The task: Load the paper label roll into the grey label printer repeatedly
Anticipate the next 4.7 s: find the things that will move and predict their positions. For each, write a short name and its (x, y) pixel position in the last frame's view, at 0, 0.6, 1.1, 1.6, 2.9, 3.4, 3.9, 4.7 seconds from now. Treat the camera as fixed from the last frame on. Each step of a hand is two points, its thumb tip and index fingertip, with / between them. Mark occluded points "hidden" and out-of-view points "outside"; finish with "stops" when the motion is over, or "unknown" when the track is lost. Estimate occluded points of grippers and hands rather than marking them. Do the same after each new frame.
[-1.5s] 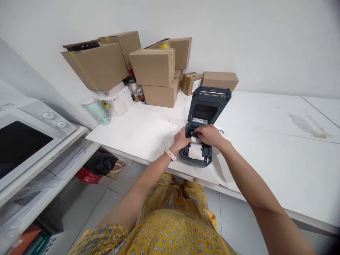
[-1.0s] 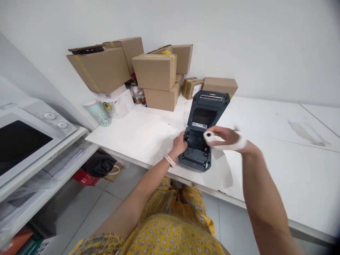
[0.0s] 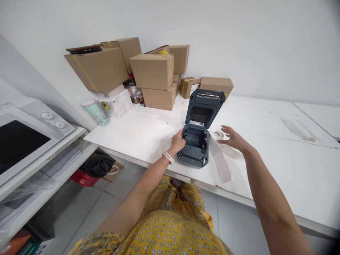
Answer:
grey label printer: (197, 135) (197, 134) (197, 130) (195, 131) (196, 132) (195, 132) (196, 135) (196, 143)
large white label roll: (217, 136) (226, 127) (194, 136) (194, 139) stops
left hand: (182, 140)/(185, 129) (182, 140)/(184, 129) (182, 140)/(184, 129) (182, 140)/(184, 129) (183, 140)/(185, 129) (188, 146)/(183, 137) (188, 157)/(180, 143) (187, 139)/(182, 126)
right hand: (217, 140)/(221, 127) (220, 131)/(226, 114) (192, 141)/(184, 123) (188, 144)/(184, 126) (188, 161)/(183, 153) (190, 165)/(183, 157) (227, 81)/(214, 88) (207, 154)/(196, 152)

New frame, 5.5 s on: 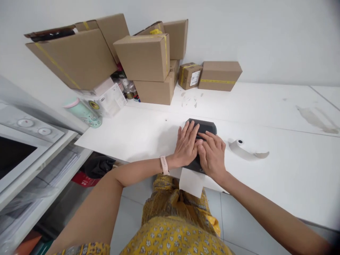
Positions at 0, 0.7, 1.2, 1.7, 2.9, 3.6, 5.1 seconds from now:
grey label printer: (200, 143) (198, 150) (196, 147) (199, 146) (200, 135) stops
small white paper roll: (239, 144) (239, 144) (239, 144) (239, 144) hidden hidden (270, 136)
large white label roll: (197, 142) (197, 142) (197, 142) (197, 142) (197, 142) (203, 139) (227, 143)
left hand: (200, 139)/(201, 123) (195, 181)/(192, 180) (177, 167)/(177, 165) (179, 156)/(180, 146) (184, 143)/(183, 140) stops
right hand: (200, 145)/(194, 141) (211, 167)/(206, 155) (205, 161)/(197, 154) (220, 168)/(221, 152) (230, 105)/(230, 97) (202, 149)/(195, 126) (272, 132)/(257, 129)

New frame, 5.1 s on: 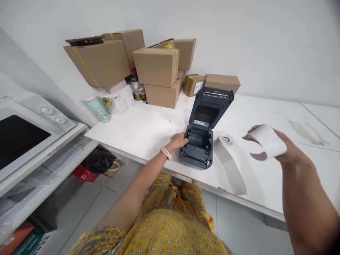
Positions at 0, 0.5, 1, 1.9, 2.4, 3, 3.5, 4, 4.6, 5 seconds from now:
grey label printer: (200, 135) (200, 134) (200, 134) (200, 132) (200, 132) (200, 133) (200, 135) (199, 142) stops
small white paper roll: (260, 138) (198, 139) (199, 141) (196, 141) stops
left hand: (186, 139)/(185, 139) (187, 140)/(185, 139) (186, 140)/(185, 139) (190, 140)/(186, 139) (190, 140)/(186, 140) (192, 140)/(186, 135) (194, 163)/(180, 142) unknown
right hand: (260, 132)/(249, 131) (195, 140)/(194, 139) (192, 142)/(189, 139) (192, 164)/(188, 156) (197, 165)/(190, 161) (196, 167)/(189, 162) (234, 113)/(233, 106) (226, 126)/(218, 118) (206, 159)/(203, 149) (207, 159)/(202, 150)

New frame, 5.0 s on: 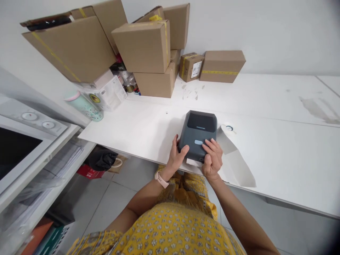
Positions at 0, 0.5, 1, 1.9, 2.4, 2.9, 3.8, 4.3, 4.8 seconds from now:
grey label printer: (198, 135) (199, 139) (198, 138) (200, 131) (201, 126) stops
small white paper roll: (196, 136) (196, 136) (196, 136) (196, 136) (196, 137) (215, 139) (252, 144) hidden hidden
large white label roll: (228, 132) (228, 132) (228, 132) (228, 132) (228, 132) (228, 132) (228, 132) (229, 132) (225, 122)
left hand: (187, 145)/(177, 134) (197, 164)/(197, 169) (190, 161)/(190, 167) (189, 129)/(186, 118) (190, 134)/(184, 120) (183, 134)/(182, 119) stops
right hand: (209, 156)/(203, 146) (212, 156)/(203, 146) (203, 150)/(197, 144) (233, 98)/(243, 77) (198, 131)/(195, 129) unknown

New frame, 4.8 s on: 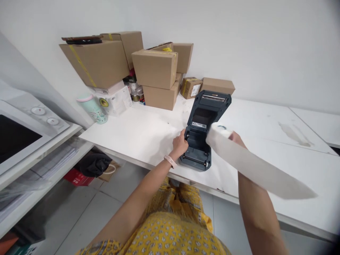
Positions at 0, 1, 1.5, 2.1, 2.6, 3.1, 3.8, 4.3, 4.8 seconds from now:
grey label printer: (199, 137) (199, 134) (200, 134) (200, 134) (200, 135) (200, 135) (198, 140) (197, 144) (198, 146)
large white label roll: (220, 133) (196, 141) stops
left hand: (183, 142)/(184, 130) (183, 141)/(186, 132) (184, 141)/(186, 132) (184, 141)/(186, 132) (204, 155)/(205, 155) (205, 172)/(206, 160) (199, 190)/(202, 176) (186, 150)/(184, 141) (193, 136)/(190, 126)
right hand: (213, 136)/(214, 129) (194, 156)/(187, 151) (185, 168)/(185, 152) (181, 170)/(184, 158) (182, 172)/(185, 163) (188, 188)/(184, 178) (229, 116)/(218, 111) (209, 163)/(200, 156) (194, 146)/(191, 145)

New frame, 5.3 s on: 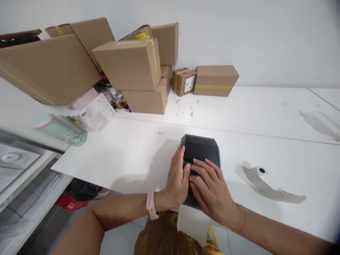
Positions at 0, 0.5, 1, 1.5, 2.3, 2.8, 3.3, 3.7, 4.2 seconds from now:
grey label printer: (200, 166) (198, 174) (199, 182) (198, 174) (203, 174) (199, 153) (198, 145) (199, 146) (199, 150)
large white label roll: (197, 163) (197, 163) (197, 163) (197, 163) (197, 163) (197, 163) (196, 158) (214, 170) (232, 149)
left hand: (187, 166)/(184, 146) (172, 183)/(171, 170) (198, 231)/(195, 228) (169, 199)/(169, 185) (180, 184)/(179, 164) (182, 164)/(181, 151) (180, 162)/(179, 157) stops
right hand: (193, 183)/(188, 182) (230, 198)/(217, 182) (223, 213)/(209, 192) (198, 192)/(197, 188) (229, 207)/(232, 176) (235, 112)/(235, 93) (191, 168)/(187, 150) (214, 181)/(204, 145) (227, 153)/(230, 137)

